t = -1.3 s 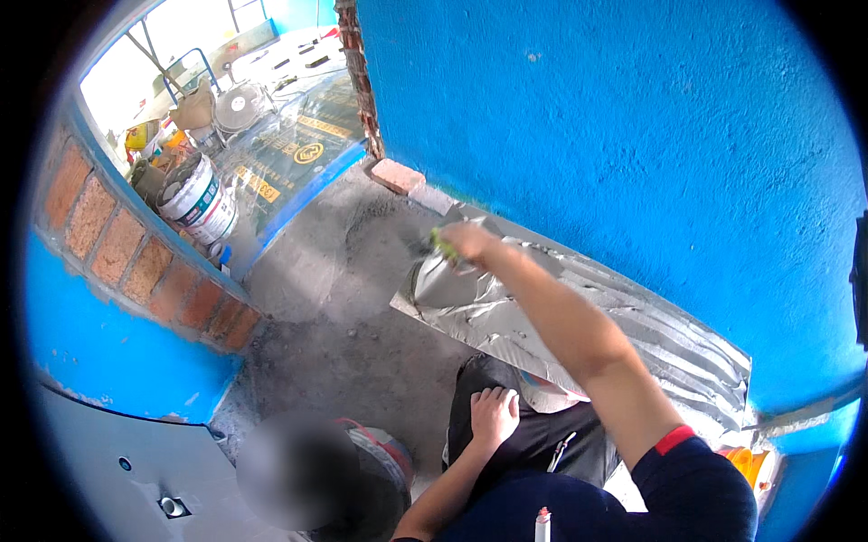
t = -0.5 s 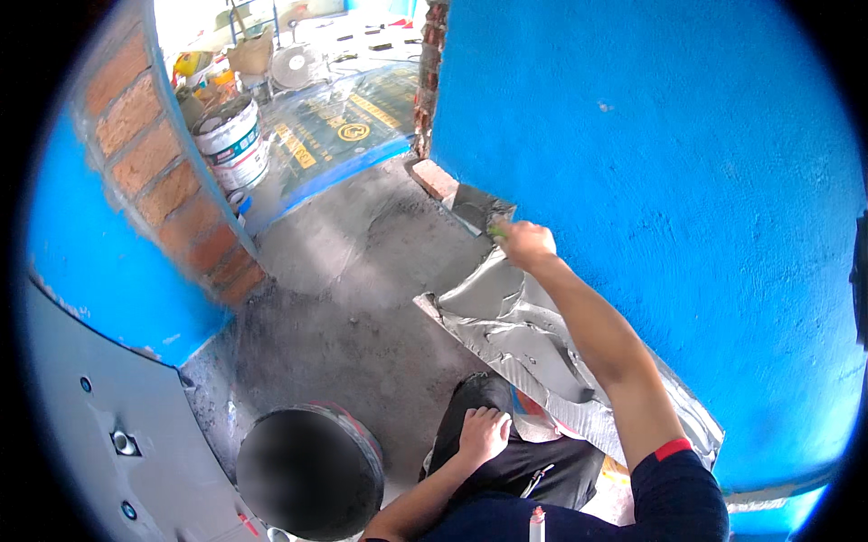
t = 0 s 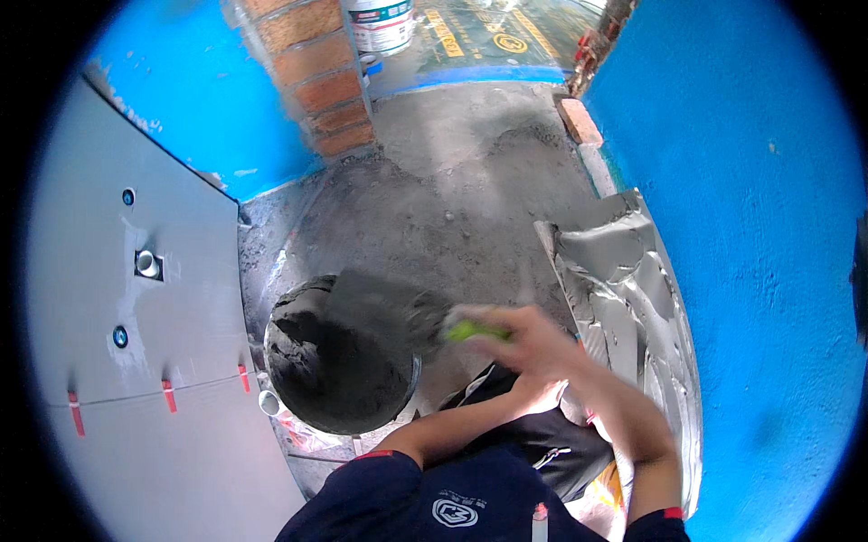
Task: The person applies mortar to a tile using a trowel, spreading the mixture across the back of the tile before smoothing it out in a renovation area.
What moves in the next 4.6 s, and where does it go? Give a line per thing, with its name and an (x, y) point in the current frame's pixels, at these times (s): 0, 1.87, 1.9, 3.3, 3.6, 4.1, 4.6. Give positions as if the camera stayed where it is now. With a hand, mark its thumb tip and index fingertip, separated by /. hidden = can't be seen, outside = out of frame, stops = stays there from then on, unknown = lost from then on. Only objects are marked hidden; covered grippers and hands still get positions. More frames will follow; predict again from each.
trowel with green handle: (414, 320) (546, 299) (542, 312) (677, 344) (685, 416) (666, 407) (664, 473)
left hand: (563, 386)/(568, 372) (561, 385)/(558, 376) (558, 384)/(555, 375) (555, 372)/(553, 371) (555, 373)/(552, 372) (548, 377)/(544, 375) (541, 405)/(531, 403)
right hand: (470, 347)/(457, 315) (556, 344)/(568, 324) (552, 346)/(561, 326) (685, 372)/(687, 368) (694, 439)/(686, 443) (661, 441)/(663, 437) (654, 509)/(644, 506)

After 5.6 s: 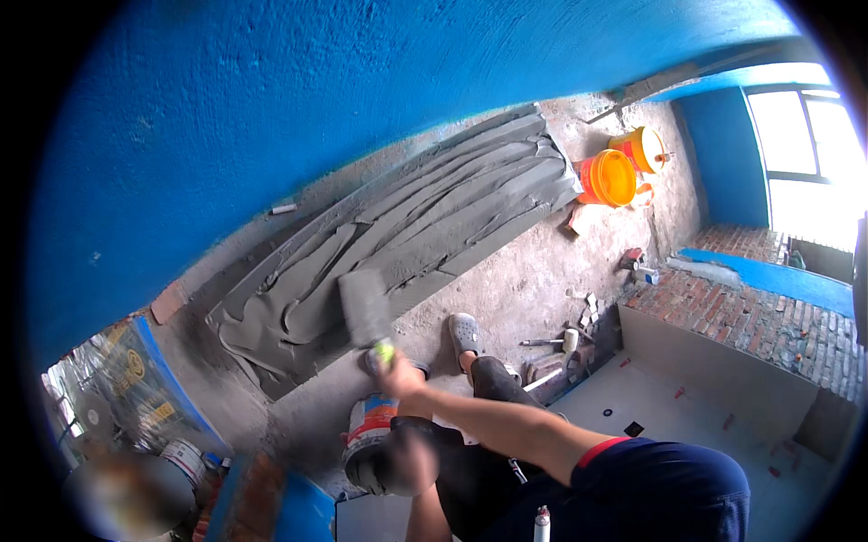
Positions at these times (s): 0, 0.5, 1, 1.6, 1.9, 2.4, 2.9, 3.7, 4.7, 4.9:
trowel with green handle: (370, 321) (475, 278) (572, 222) (468, 294) (419, 324) (340, 393) (398, 475) (257, 328) (279, 341) (392, 261)
left hand: (408, 434)/(394, 446) (406, 432)/(390, 445) (417, 433)/(400, 444) (420, 439)/(410, 451) (422, 442)/(413, 454) (438, 439)/(430, 451) (456, 433)/(448, 443) (425, 438)/(420, 450) (415, 439)/(409, 448) (412, 437)/(406, 447)
right hand: (377, 357)/(391, 356) (497, 317)/(506, 297) (570, 267)/(578, 259) (475, 345)/(484, 334) (435, 372)/(444, 371) (393, 419)/(387, 405) (426, 458)/(422, 449) (270, 351)/(292, 351) (302, 363)/(318, 351) (430, 289)/(439, 276)

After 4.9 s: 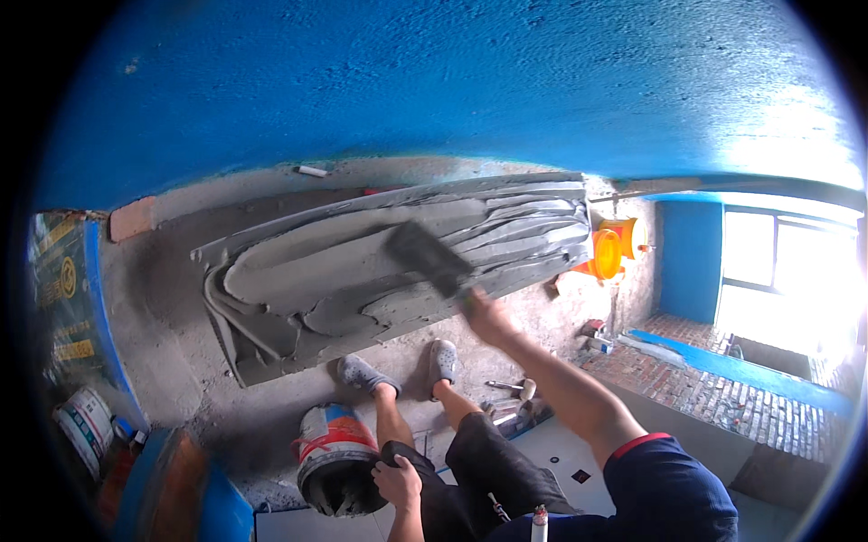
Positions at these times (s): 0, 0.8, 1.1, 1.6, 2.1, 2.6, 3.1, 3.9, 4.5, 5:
trowel with green handle: (438, 266) (325, 323) (529, 286) (270, 369) (471, 315) (594, 262) (602, 262) (539, 359) (352, 516) (359, 460)
left hand: (399, 454)/(387, 464) (398, 457)/(387, 467) (402, 453)/(388, 459) (415, 457)/(397, 462) (397, 455)/(387, 456) (406, 450)/(389, 462) (410, 449)/(391, 461) (417, 455)/(401, 464) (427, 456)/(416, 467) (430, 438)/(417, 448)
right hand: (473, 304)/(480, 294) (371, 358)/(376, 347) (541, 302)/(537, 317) (283, 418)/(295, 425) (482, 364)/(493, 356) (593, 286)/(599, 285) (608, 273)/(602, 283) (552, 382)/(554, 384) (383, 503)/(387, 517) (438, 410)/(433, 411)

